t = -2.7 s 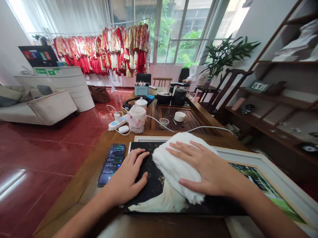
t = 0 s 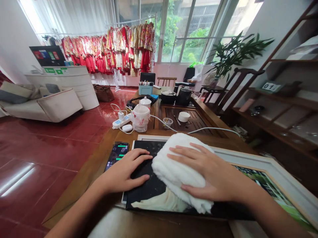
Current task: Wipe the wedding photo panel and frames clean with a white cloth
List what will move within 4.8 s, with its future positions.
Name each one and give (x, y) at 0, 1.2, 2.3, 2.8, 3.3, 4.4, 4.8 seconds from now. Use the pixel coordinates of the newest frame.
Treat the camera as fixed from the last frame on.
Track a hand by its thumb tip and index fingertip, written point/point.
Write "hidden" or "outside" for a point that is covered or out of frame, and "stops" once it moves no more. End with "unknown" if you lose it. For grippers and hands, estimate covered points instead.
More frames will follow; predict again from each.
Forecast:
folded white cloth: (183, 170) (182, 180) (190, 167) (188, 165) (187, 168) (184, 180) (188, 176)
right hand: (185, 188)/(169, 156) (182, 204)/(163, 166) (181, 186)/(172, 151) (183, 181)/(172, 150) (183, 181)/(171, 152) (187, 205)/(165, 169) (191, 196)/(169, 166)

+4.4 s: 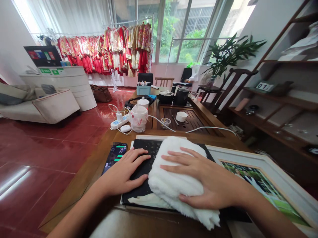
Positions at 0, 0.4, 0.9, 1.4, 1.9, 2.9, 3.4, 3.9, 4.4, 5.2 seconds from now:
folded white cloth: (181, 178) (185, 174) (186, 165) (184, 167) (178, 174) (184, 169) (187, 162) (183, 167) (179, 180) (185, 164)
left hand: (146, 177)/(154, 159) (146, 178)/(154, 160) (146, 178)/(153, 161) (146, 178)/(154, 159) (149, 185)/(153, 160) (146, 178)/(154, 159) stops
right hand: (185, 203)/(163, 169) (188, 194)/(166, 165) (184, 180)/(169, 153) (182, 183)/(166, 155) (177, 194)/(159, 162) (183, 187)/(165, 158) (184, 176)/(170, 151) (183, 183)/(166, 158) (181, 201)/(159, 173) (182, 177)/(168, 154)

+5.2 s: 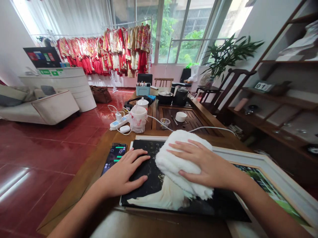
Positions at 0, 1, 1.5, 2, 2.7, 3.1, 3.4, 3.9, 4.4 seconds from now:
folded white cloth: (185, 163) (179, 169) (185, 159) (182, 162) (185, 160) (177, 176) (185, 160) (178, 175) (179, 169)
right hand: (182, 176)/(168, 153) (180, 188)/(161, 159) (183, 170)/(169, 148) (185, 175)/(166, 153) (187, 171)/(169, 151) (184, 195)/(158, 170) (185, 172)/(169, 151) (183, 193)/(159, 170) (183, 187)/(161, 163)

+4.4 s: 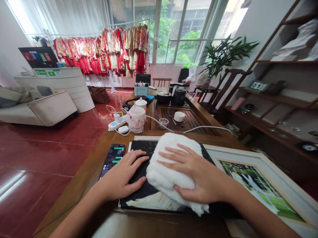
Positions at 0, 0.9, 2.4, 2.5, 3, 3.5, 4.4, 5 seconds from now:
folded white cloth: (176, 171) (175, 174) (181, 164) (177, 170) (182, 162) (179, 163) (178, 166) (180, 164)
right hand: (180, 188)/(158, 165) (181, 193)/(157, 168) (181, 177)/(163, 155) (181, 186)/(159, 162) (182, 173)/(164, 152) (182, 177)/(162, 156) (181, 183)/(160, 159) (183, 179)/(163, 157)

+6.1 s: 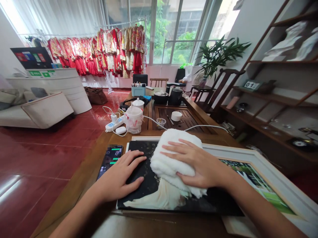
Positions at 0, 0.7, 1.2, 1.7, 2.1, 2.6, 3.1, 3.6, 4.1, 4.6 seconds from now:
folded white cloth: (178, 161) (175, 166) (176, 164) (179, 160) (173, 169) (172, 171) (176, 167) (179, 160) (180, 160) (172, 173)
right hand: (182, 176)/(161, 155) (179, 183)/(158, 160) (180, 179)/(160, 156) (182, 172)/(163, 152) (178, 188)/(156, 164) (175, 194)/(154, 168) (178, 187)/(158, 162) (180, 174)/(163, 154) (181, 174)/(164, 154) (179, 193)/(155, 169)

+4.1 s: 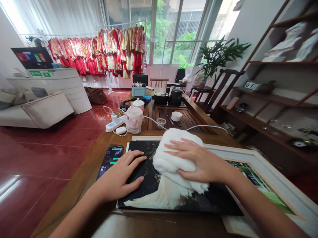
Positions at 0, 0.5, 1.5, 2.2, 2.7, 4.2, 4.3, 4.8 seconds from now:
folded white cloth: (180, 160) (172, 172) (175, 170) (175, 170) (178, 163) (172, 174) (172, 174) (175, 170)
right hand: (181, 174)/(164, 154) (179, 193)/(155, 169) (179, 189)/(156, 164) (180, 188)/(156, 163) (180, 179)/(158, 158) (178, 196)/(153, 173) (177, 195)/(152, 174) (179, 187)/(156, 167)

